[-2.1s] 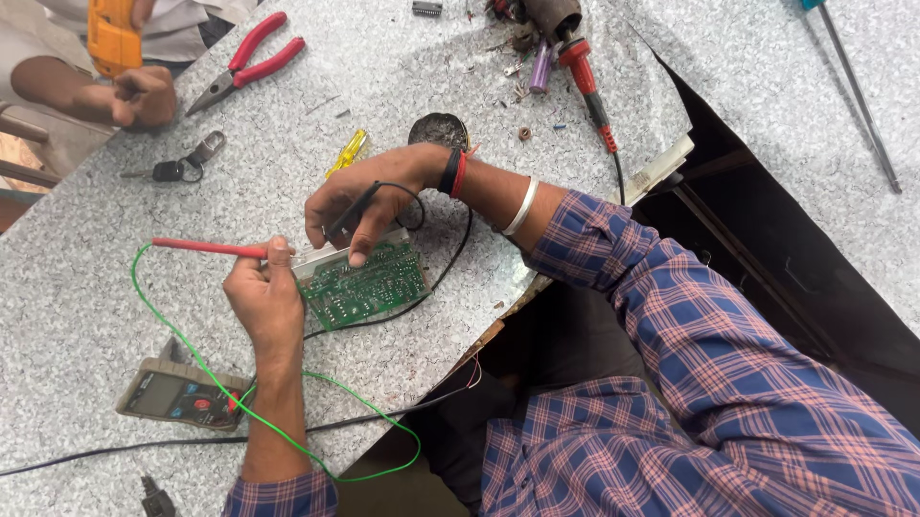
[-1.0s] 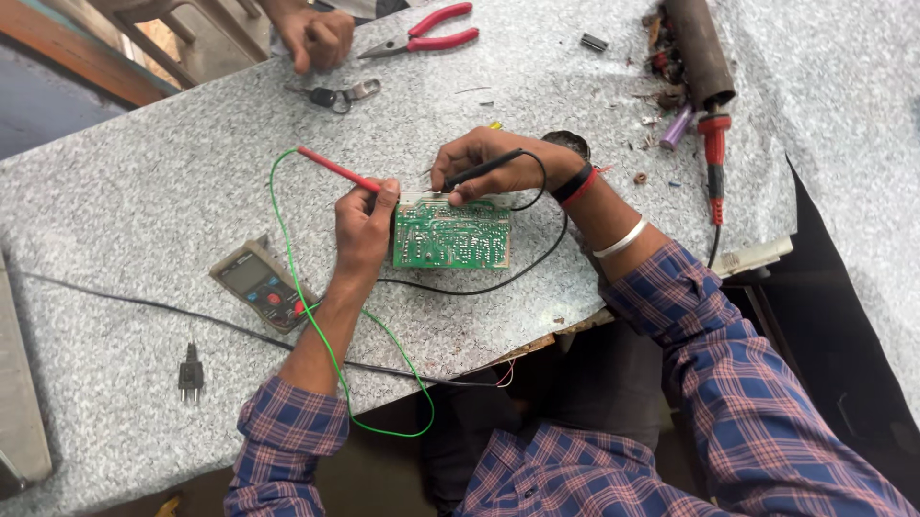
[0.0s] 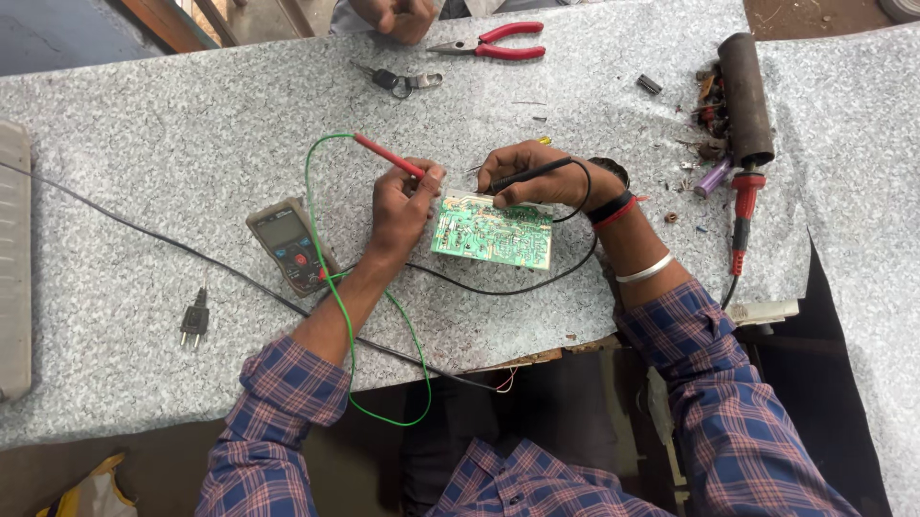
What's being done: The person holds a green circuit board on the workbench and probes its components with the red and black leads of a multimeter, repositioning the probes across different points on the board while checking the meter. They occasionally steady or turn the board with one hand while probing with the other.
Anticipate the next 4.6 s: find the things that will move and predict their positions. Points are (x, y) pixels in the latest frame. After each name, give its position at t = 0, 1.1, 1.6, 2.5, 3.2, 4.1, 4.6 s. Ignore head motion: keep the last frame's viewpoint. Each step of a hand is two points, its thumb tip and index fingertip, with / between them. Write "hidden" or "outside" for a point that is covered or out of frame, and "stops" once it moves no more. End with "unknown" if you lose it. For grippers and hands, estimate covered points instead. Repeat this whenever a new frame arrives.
green circuit board: (492, 231) (488, 229) (491, 225) (491, 230) (481, 253) (477, 251) (484, 270)
red multimeter probe with green lead: (392, 158) (377, 156) (382, 157) (394, 166) (404, 172) (396, 168) (422, 179)
black multimeter probe: (529, 174) (525, 174) (529, 173) (527, 177) (507, 193) stops
left hand: (439, 170)/(441, 174) (392, 149)/(417, 156) (403, 150)/(419, 155) (414, 163)/(428, 178) (429, 175)/(437, 187) (414, 165)/(429, 186) (442, 190)/(450, 204)
right hand: (497, 208)/(482, 193) (490, 204)/(476, 191) (496, 200)/(482, 189) (499, 205)/(478, 195) (482, 225)/(465, 201) (480, 225)/(464, 201) (485, 236)/(460, 206)

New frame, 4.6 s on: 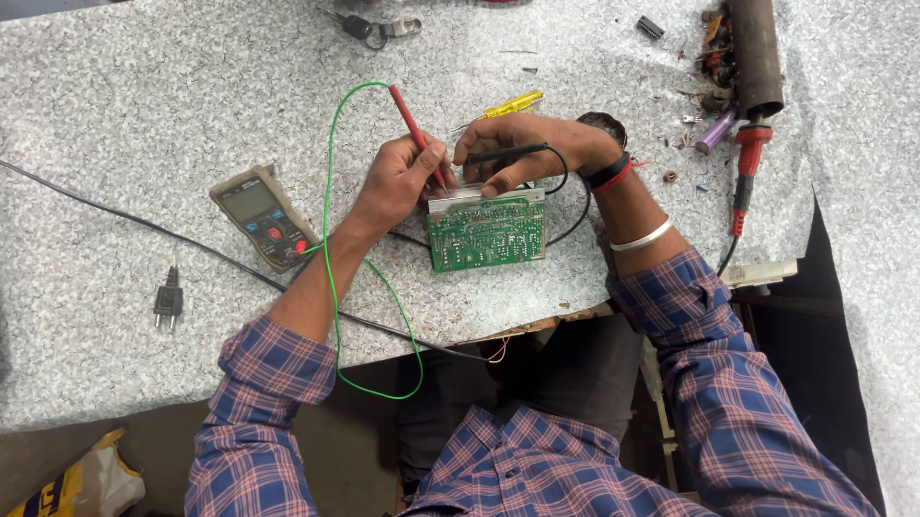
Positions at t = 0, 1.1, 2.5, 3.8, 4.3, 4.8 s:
green circuit board: (487, 233) (491, 221) (504, 216) (525, 241) (529, 249) (508, 217)
red multimeter probe with green lead: (417, 135) (412, 135) (430, 136) (456, 162) (456, 169) (437, 156)
black multimeter probe: (506, 152) (518, 142) (533, 137) (568, 130) (579, 177) (581, 166)
left hand: (439, 146)/(448, 162) (432, 145)/(444, 165) (472, 180)/(467, 176) (479, 164)/(481, 177) (458, 156)/(467, 169) (465, 163)/(461, 168)
right hand: (488, 197)/(460, 164) (485, 180)/(468, 154) (494, 176)/(481, 151) (532, 158)/(528, 151) (539, 222)/(525, 201) (530, 201)/(525, 173)

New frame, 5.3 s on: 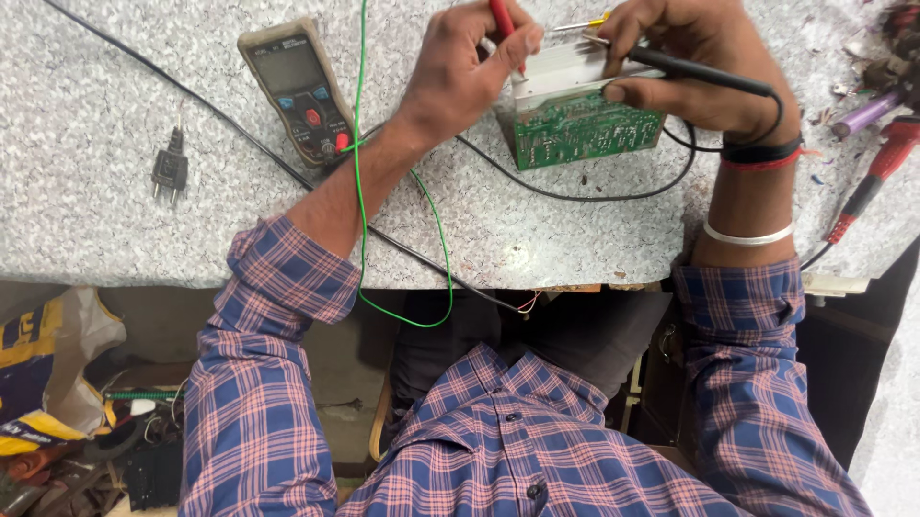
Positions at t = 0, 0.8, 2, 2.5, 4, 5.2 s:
green circuit board: (588, 125) (567, 121) (564, 113) (546, 130) (541, 140) (562, 128)
red multimeter probe with green lead: (503, 20) (471, 2) outside outside (478, 11) (488, 7)
black multimeter probe: (697, 72) (651, 52) (634, 32) (634, 43) (628, 71) (683, 34)
left hand: (537, 35)/(526, 44) (514, 37)/(494, 27) (531, 44)/(502, 12) (520, 46)/(493, 27) (523, 55)/(489, 40) (542, 74)/(504, 28)
right hand: (604, 96)/(618, 68) (587, 82)/(588, 38) (579, 60)/(589, 6) (574, 62)/(568, 35) (557, 117)/(565, 89) (609, 69)/(590, 72)

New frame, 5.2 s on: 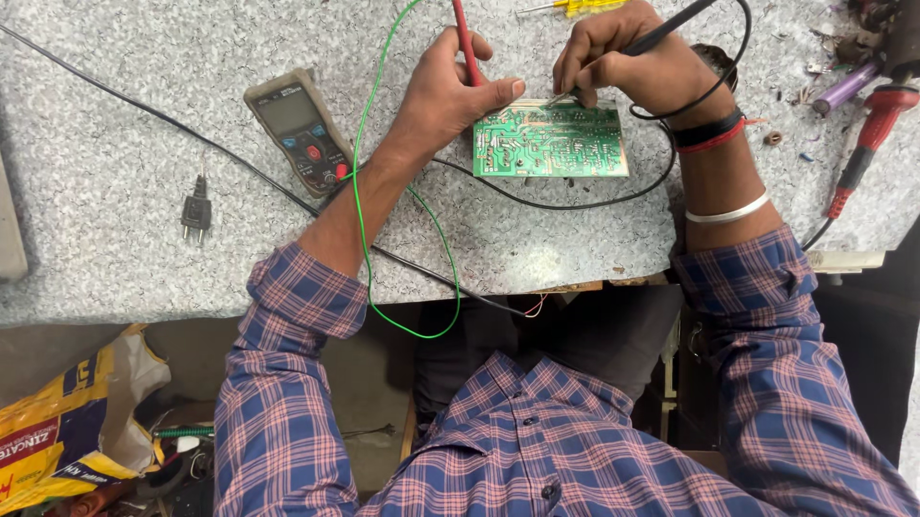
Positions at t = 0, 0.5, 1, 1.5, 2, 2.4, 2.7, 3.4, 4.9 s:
right hand: (586, 79)/(567, 85) (578, 82)/(562, 89) (578, 82)/(558, 89) (576, 84)/(556, 91) (574, 82)/(553, 90) (574, 82)/(553, 92) (575, 85)/(551, 92) (571, 96)/(559, 96) (567, 97)/(556, 96)

